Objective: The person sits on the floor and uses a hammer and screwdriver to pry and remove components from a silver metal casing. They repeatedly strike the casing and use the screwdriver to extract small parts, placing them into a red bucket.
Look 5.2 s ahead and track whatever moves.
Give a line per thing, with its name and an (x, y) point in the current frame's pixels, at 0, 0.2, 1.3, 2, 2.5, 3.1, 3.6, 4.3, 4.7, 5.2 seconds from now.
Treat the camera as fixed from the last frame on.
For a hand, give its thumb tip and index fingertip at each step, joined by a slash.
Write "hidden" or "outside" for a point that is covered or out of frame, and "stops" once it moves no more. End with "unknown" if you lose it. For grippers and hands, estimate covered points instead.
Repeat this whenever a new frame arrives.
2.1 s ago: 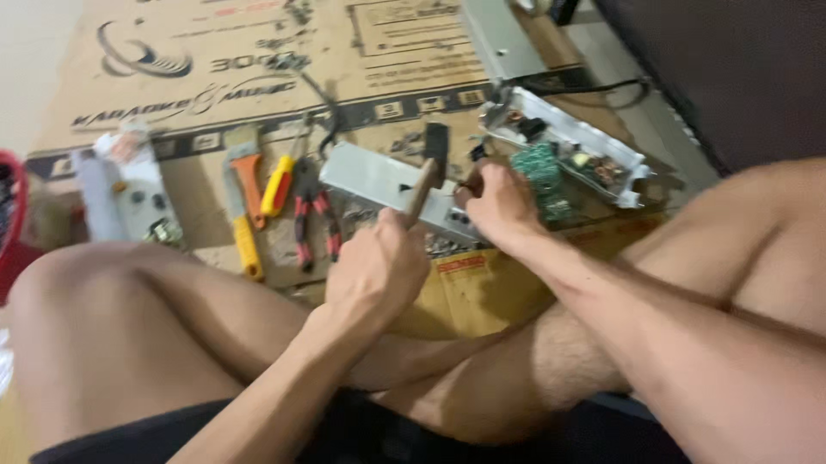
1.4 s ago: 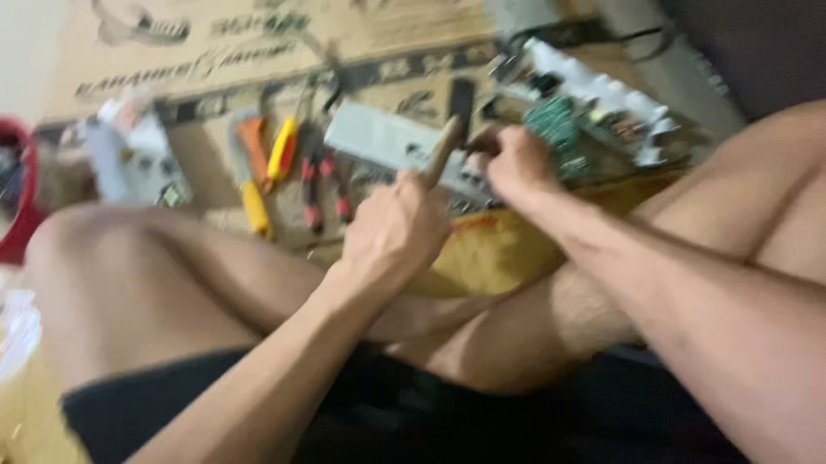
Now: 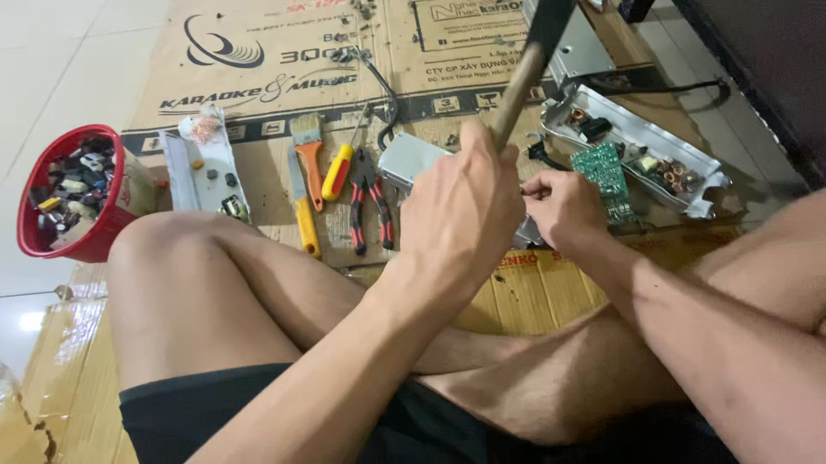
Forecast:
wooden-handled hammer: (511, 103) (482, 183) (341, 174) stops
small copper-wound coil: (525, 189) (516, 196) (484, 218) (467, 235) (471, 235) (476, 224) (471, 230) (463, 234) (468, 224) (503, 178)
left hand: (500, 150)/(484, 164) (476, 218)/(457, 232) (486, 209)/(474, 217) (466, 233)/(477, 250) (470, 232)/(476, 245) (472, 225)/(470, 223) (471, 234)/(467, 231) (466, 241)/(458, 236) (473, 232)/(467, 234) (357, 184)/(341, 166)
right hand: (517, 202)/(520, 195) (515, 204)/(522, 196) (490, 220)/(487, 230) (471, 241)/(483, 254) (478, 247)/(471, 238) (485, 227)/(484, 229) (477, 233)/(479, 245) (470, 228)/(467, 238) (471, 230)/(474, 228) (508, 191)/(509, 180)

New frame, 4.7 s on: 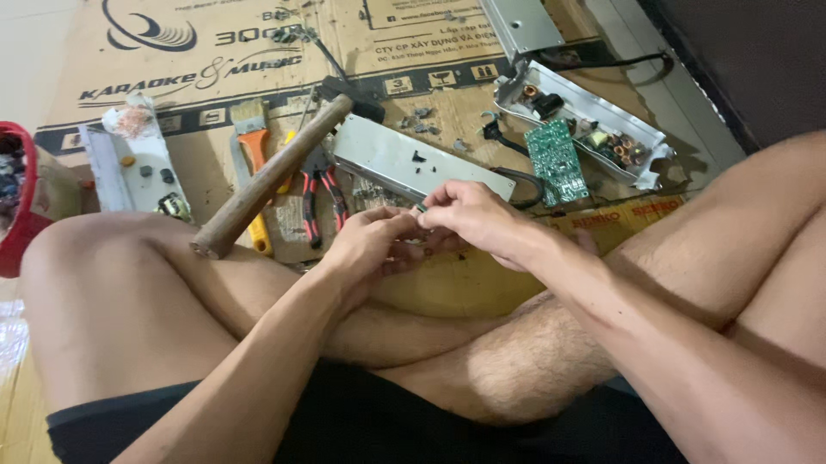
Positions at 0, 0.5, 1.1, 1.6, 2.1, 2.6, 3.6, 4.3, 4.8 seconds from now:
wooden-handled hammer: (281, 165) (287, 163) (396, 193) (400, 200) (370, 197) (385, 198) (409, 202) (418, 133) (413, 182)
small copper-wound coil: (419, 210) (454, 160) (457, 165) (455, 165) (452, 176) (449, 168) (456, 169) (453, 168) (456, 162)
left hand: (424, 218)/(420, 220) (300, 175)/(282, 157) (391, 226)/(376, 258) (398, 237)/(378, 265) (371, 231)/(367, 259) (381, 238)/(376, 265) (400, 244)/(380, 264) (410, 193)/(391, 227) (413, 224)/(389, 253)
right hand: (422, 216)/(427, 213) (460, 173)/(461, 162) (451, 187)/(463, 169) (451, 181)/(460, 167) (453, 185)/(453, 174) (459, 180)/(460, 170) stops

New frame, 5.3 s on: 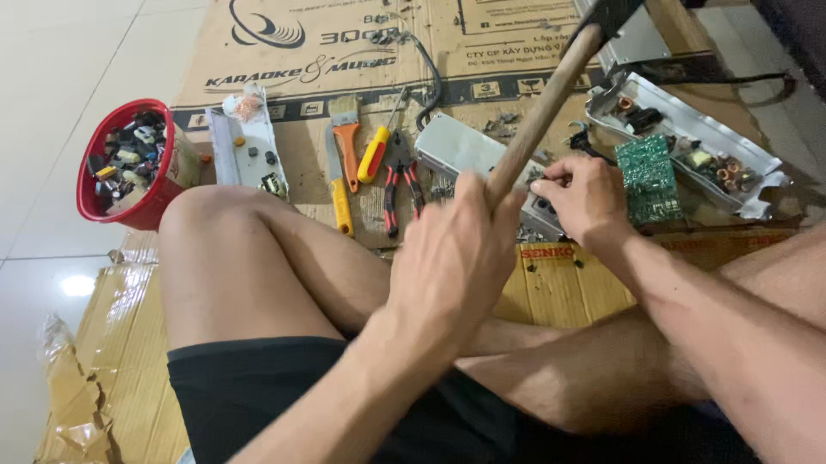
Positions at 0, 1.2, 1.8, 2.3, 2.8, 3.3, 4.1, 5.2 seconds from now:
wooden-handled hammer: (532, 129) (448, 123) (390, 128) stops
small copper-wound coil: (537, 175) (533, 169) (517, 177) (526, 170) (528, 180) (520, 171) (496, 162) (496, 162)
left hand: (521, 192)/(484, 224) (448, 158)/(419, 167) (527, 176)/(514, 180) (499, 157)/(493, 175) (505, 176)/(500, 166) (518, 171)/(525, 165) (485, 192)/(482, 198) (483, 183)/(480, 191)
right hand: (535, 189)/(545, 177) (533, 182)/(539, 177) (519, 183)/(511, 185) (533, 167)/(525, 161) (530, 174)/(530, 164) (521, 171)/(516, 160) (546, 162)/(537, 165) (504, 189)/(514, 226)

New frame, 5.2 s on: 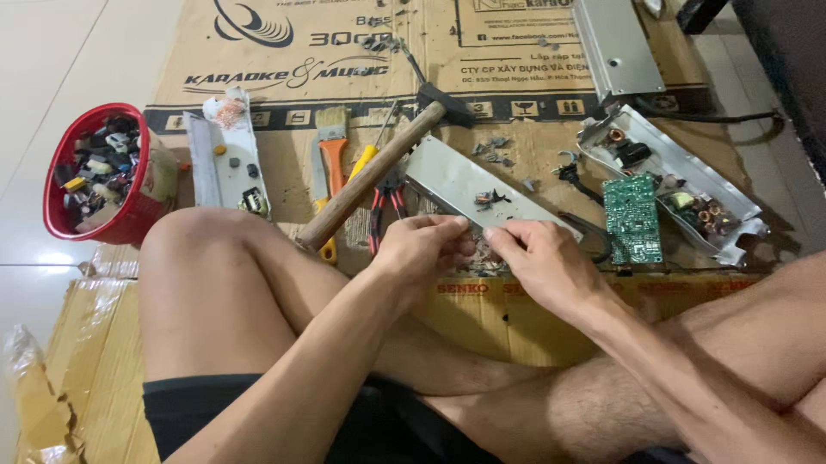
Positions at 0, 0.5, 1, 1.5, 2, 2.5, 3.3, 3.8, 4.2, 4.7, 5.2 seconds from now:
thin copper wire strand: (476, 228) (410, 212) (472, 214) (495, 230) (482, 211) (412, 200) (479, 215) (430, 213) (389, 200) (466, 222) (478, 232)
left hand: (468, 221)/(465, 225) (403, 209)/(401, 208) (481, 216)/(477, 218) (485, 233)/(483, 233) (452, 218)/(456, 228) (399, 201)/(402, 202) (479, 219)/(480, 224) (422, 214)/(427, 216) (379, 197)/(381, 201) (460, 223)/(460, 222) (473, 237)/(472, 238)
right hand: (489, 234)/(496, 270) (636, 150)/(630, 173) (476, 207)/(465, 198) (504, 216)/(506, 239) (505, 196)/(532, 219) (682, 125)/(704, 146) (472, 202)/(496, 235) (560, 161)/(552, 164) (658, 141)/(649, 161) (486, 215)/(477, 197) (492, 226)/(512, 259)

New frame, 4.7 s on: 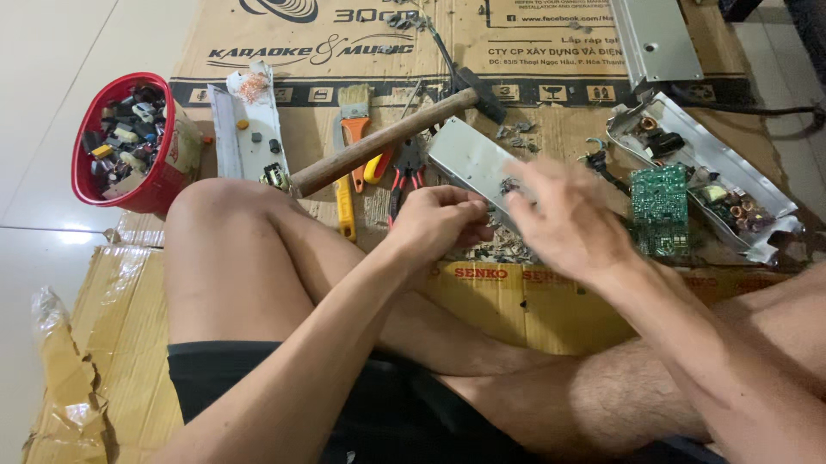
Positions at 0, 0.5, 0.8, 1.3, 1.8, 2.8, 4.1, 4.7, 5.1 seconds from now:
thin copper wire strand: (490, 206) (503, 216) (504, 205) (520, 185) (515, 210) (552, 165) (584, 180) hidden hidden
left hand: (485, 206)/(484, 206) (497, 221)/(495, 222) (481, 204)/(487, 207) (477, 193)/(484, 197) (495, 231)/(486, 220) (448, 217)/(459, 214) (575, 173)/(568, 206) (488, 153)/(495, 157) (437, 114)/(466, 142)
right hand: (514, 199)/(505, 180) (518, 210)/(536, 245) (530, 199)/(542, 236) (560, 176)/(568, 208) (546, 181)/(560, 218) (649, 132)/(689, 158) (581, 169)/(597, 167) (527, 157)/(497, 190) (543, 145)/(550, 194)

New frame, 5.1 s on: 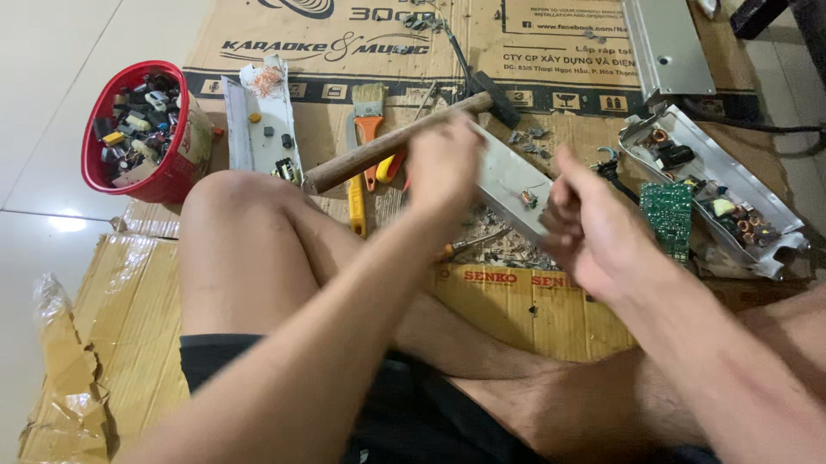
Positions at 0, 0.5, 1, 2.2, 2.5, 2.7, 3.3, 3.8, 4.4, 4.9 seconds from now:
left hand: (458, 115)/(485, 144) (550, 179)/(528, 230) (437, 137)/(444, 154) (470, 172)/(480, 185) (521, 180)/(534, 186) (570, 172)/(577, 178) (424, 98)/(439, 123) (244, 35)/(256, 68) (436, 98)/(447, 96) (520, 206)/(517, 196)
right hand: (563, 151)/(568, 200) (556, 135)/(507, 212) (536, 235)/(547, 277) (546, 179)/(514, 202) (568, 148)/(527, 156) (593, 116)/(542, 136) (520, 71)/(486, 109) (553, 183)/(565, 180) (535, 181)/(540, 179) (522, 199)/(522, 201)

